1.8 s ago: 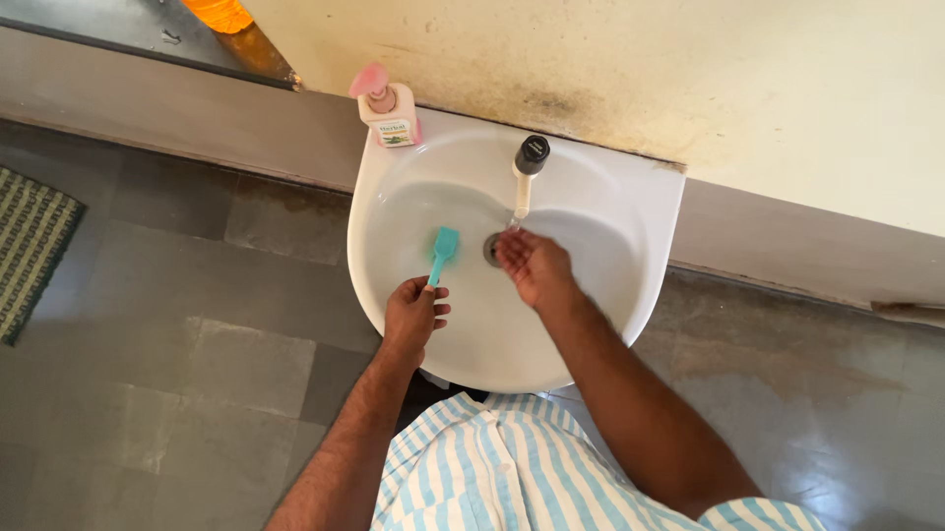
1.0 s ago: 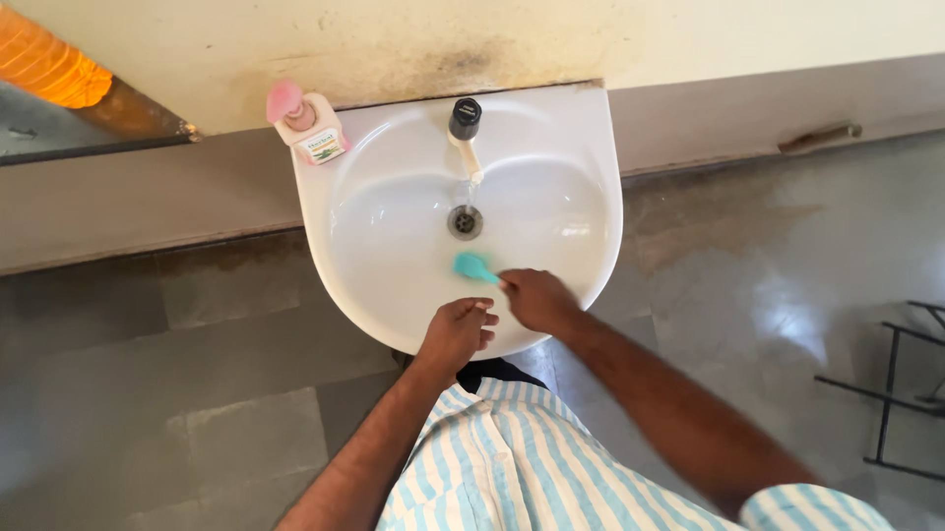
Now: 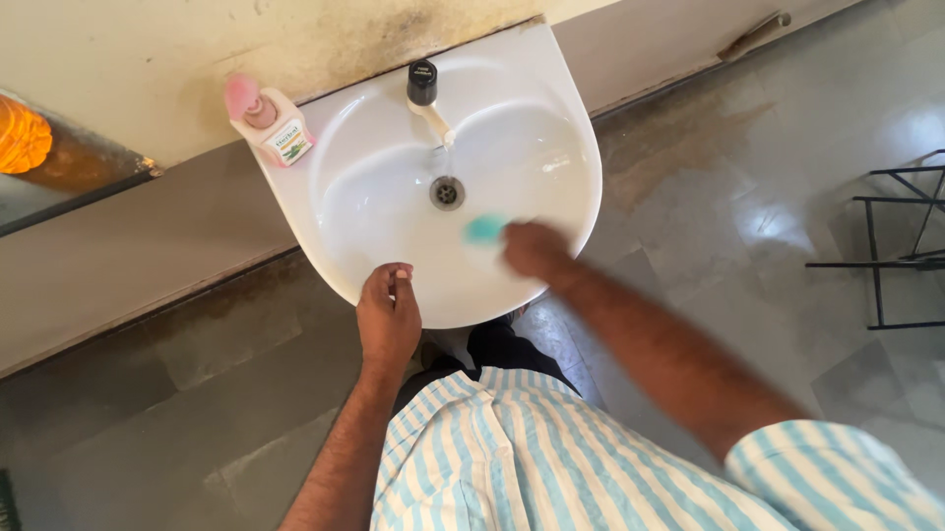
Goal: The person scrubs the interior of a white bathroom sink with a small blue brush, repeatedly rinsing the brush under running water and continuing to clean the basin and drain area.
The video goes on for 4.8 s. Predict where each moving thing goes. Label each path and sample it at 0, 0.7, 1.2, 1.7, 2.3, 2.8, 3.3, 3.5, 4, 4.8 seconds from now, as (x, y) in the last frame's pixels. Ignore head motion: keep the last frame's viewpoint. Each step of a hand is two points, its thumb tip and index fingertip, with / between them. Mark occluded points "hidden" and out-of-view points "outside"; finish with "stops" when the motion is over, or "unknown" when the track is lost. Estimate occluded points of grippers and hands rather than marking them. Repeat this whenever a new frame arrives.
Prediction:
small blue scrub brush: (493, 230) (406, 230) (477, 183) (537, 198) (506, 186) (468, 221) (435, 230) (430, 222) (435, 208) (434, 205)
left hand: (402, 271)/(408, 271) (409, 287)/(411, 282) (505, 272)/(499, 270) (518, 296)/(510, 296) (525, 306)/(516, 305) (524, 269)/(516, 265) (448, 252)/(471, 268) (424, 247)/(449, 271) (429, 242)/(443, 242) (426, 251)/(439, 246)
right hand: (513, 252)/(511, 243) (433, 244)/(433, 245) (503, 179)/(504, 178) (564, 206)/(563, 204) (538, 188)/(533, 188) (471, 211)/(480, 231) (470, 150)/(462, 156) (468, 146)/(457, 152) (481, 78)/(467, 78) (498, 70)/(478, 67)

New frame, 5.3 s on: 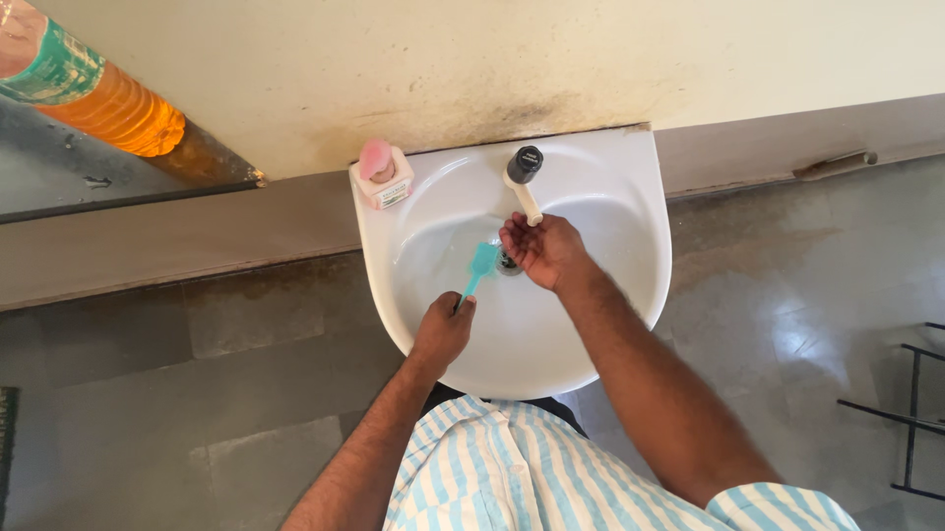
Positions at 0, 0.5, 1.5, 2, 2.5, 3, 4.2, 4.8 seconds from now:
small blue scrub brush: (478, 271) (463, 276) (564, 263) (497, 254) (511, 333) (555, 240) (651, 220) (625, 274)
left hand: (470, 299)/(465, 319) (463, 295)/(470, 304) (447, 307)/(443, 317) (458, 306)/(456, 305) (488, 334)/(484, 332) (541, 346)/(533, 346) (590, 354)/(574, 341) (541, 359)/(532, 353)
right hand: (538, 219)/(522, 220) (489, 252)/(476, 235) (579, 288)/(576, 287) (521, 276)/(512, 269) (539, 344)/(535, 342) (580, 248)/(580, 240) (669, 239)/(652, 217) (649, 299)/(634, 275)

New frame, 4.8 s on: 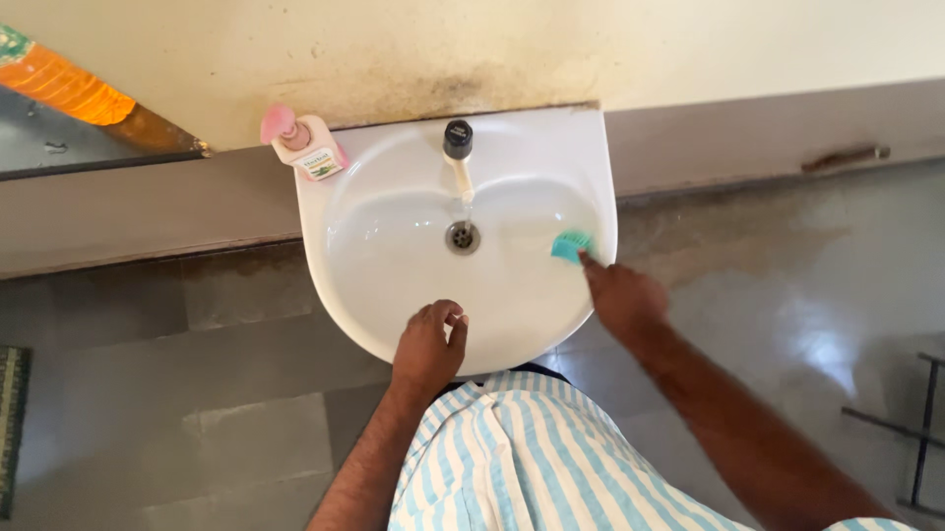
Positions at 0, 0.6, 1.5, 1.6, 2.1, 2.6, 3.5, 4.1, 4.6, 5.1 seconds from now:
small blue scrub brush: (574, 252) (534, 259) (425, 215) (447, 210) (391, 257) (532, 269) (438, 223) (481, 232) (405, 214) (391, 126)
pink pump soap bottle: (307, 148) (307, 148) (307, 148) (307, 148) (307, 148) (307, 148) (307, 148) (318, 131) (270, 136) (219, 120)
left hand: (461, 320)/(455, 314) (365, 272)/(367, 267) (345, 279)/(345, 264) (346, 279)/(345, 265) (342, 274)/(340, 260) (353, 274)/(349, 259) (337, 243)/(318, 217) (353, 150)/(304, 116) (314, 152)/(279, 130) (261, 145)/(248, 124)
right hand: (595, 279)/(585, 256) (538, 278)/(535, 273) (445, 243)/(433, 212) (476, 246)/(453, 217) (401, 276)/(403, 260) (535, 294)/(535, 288) (453, 241)/(446, 219) (494, 235)/(484, 228) (424, 237)/(425, 214) (385, 166)/(391, 136)

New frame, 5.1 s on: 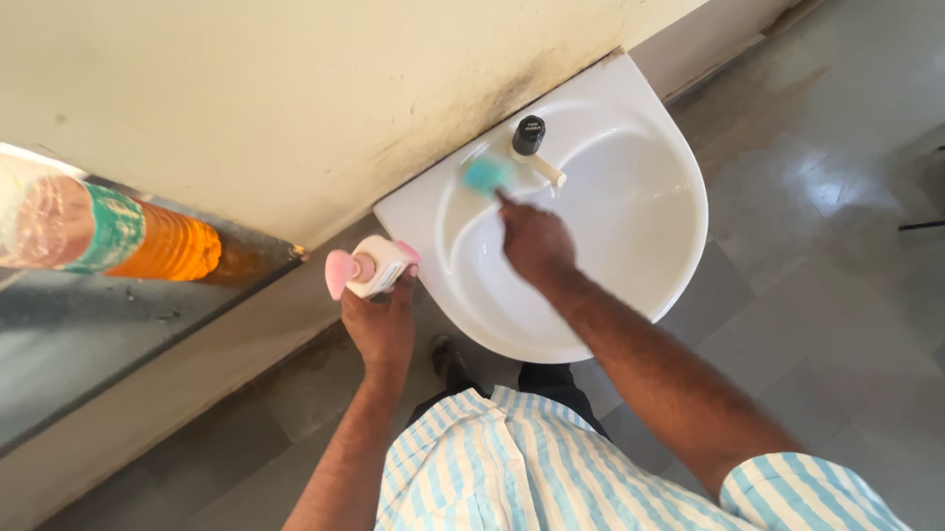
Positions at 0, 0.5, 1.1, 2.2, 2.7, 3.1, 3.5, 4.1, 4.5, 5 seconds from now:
small blue scrub brush: (490, 181) (468, 193) (529, 174) (408, 214) (513, 179) (563, 229) (564, 224) (586, 240) (638, 268) (663, 271)
pink pump soap bottle: (375, 267) (375, 267) (368, 259) (361, 258) (388, 209) (386, 199) (378, 210) stops
black tap knob: (529, 134) (529, 134) (529, 134) (529, 134) (529, 134) (529, 134) (529, 134) (520, 130) (557, 138) (568, 135)
left hand: (412, 267)/(383, 255) (411, 265)/(387, 253) (408, 260)/(385, 248) (395, 255)/(366, 242) (421, 215)/(373, 194) (423, 212)/(379, 191) (438, 255)/(396, 243) (555, 128)/(520, 120) (563, 140)/(570, 129) (572, 137)/(576, 127)
right hand: (506, 220)/(492, 190) (482, 232)/(472, 201) (530, 220)/(531, 189) (437, 235)/(415, 207) (518, 219)/(519, 191) (571, 242)/(562, 237) (576, 235)/(563, 230) (599, 251)/(585, 246) (665, 281)/(646, 268) (692, 285)/(670, 278)

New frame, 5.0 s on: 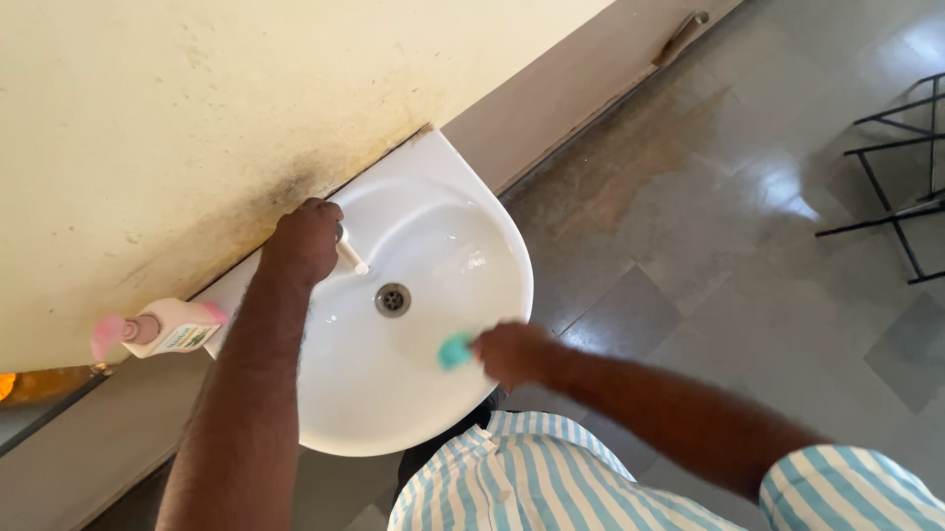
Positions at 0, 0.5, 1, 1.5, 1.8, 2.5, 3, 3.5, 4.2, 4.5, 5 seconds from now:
small blue scrub brush: (462, 350) (441, 289) (424, 311) (365, 311) (347, 316) (354, 299) (370, 271) (350, 302) (407, 309) (404, 293) (418, 333)
black tap knob: (331, 230) (335, 231) (329, 234) (301, 232) stops
left hand: (328, 234)/(337, 221) (335, 236)/(339, 223) (355, 222)/(318, 217) (323, 296)/(308, 296) (330, 337)/(339, 352) (346, 320)/(367, 307) (346, 311)/(352, 321) (344, 314)/(360, 313) (339, 346)/(343, 342) (315, 352)/(319, 342) (303, 339)/(306, 332)
right hand: (489, 364)/(475, 355) (454, 293)/(451, 292) (422, 304)/(416, 293) (356, 312)/(362, 290) (362, 320)/(370, 307) (324, 303)/(321, 286) (346, 275)/(330, 274) (331, 243)/(326, 219) (418, 332)/(413, 311) (405, 312)/(418, 291) (429, 362)/(427, 347)

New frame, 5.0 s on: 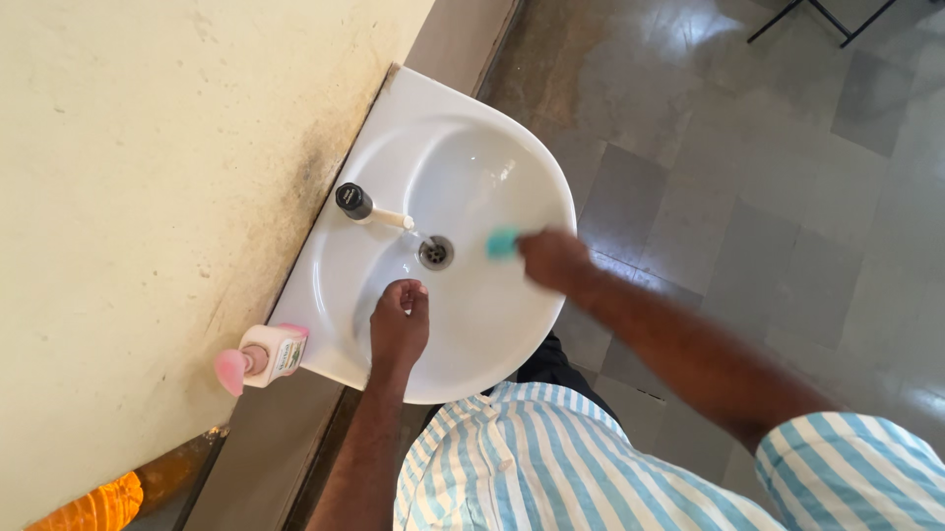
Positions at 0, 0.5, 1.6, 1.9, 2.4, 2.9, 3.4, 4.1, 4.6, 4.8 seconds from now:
small blue scrub brush: (509, 243) (448, 320) (492, 167) (522, 298) (500, 240) (471, 230) (463, 136) (513, 143) (472, 208) (457, 244)
left hand: (422, 288)/(416, 286) (416, 258)/(424, 254) (422, 254)/(427, 241) (429, 266)/(432, 253) (445, 254)/(444, 235) (434, 275)/(431, 263) (480, 262)/(478, 250) (510, 268)/(500, 262) (513, 295)/(503, 290) (519, 287)/(509, 283)
right hand: (534, 261)/(523, 253) (468, 327)/(461, 324) (517, 183)/(501, 171) (550, 281)/(532, 283) (518, 232)/(504, 230) (488, 225)/(474, 234) (493, 159)/(471, 142) (543, 131)/(510, 135) (486, 197)/(471, 206) (462, 227)/(454, 241)

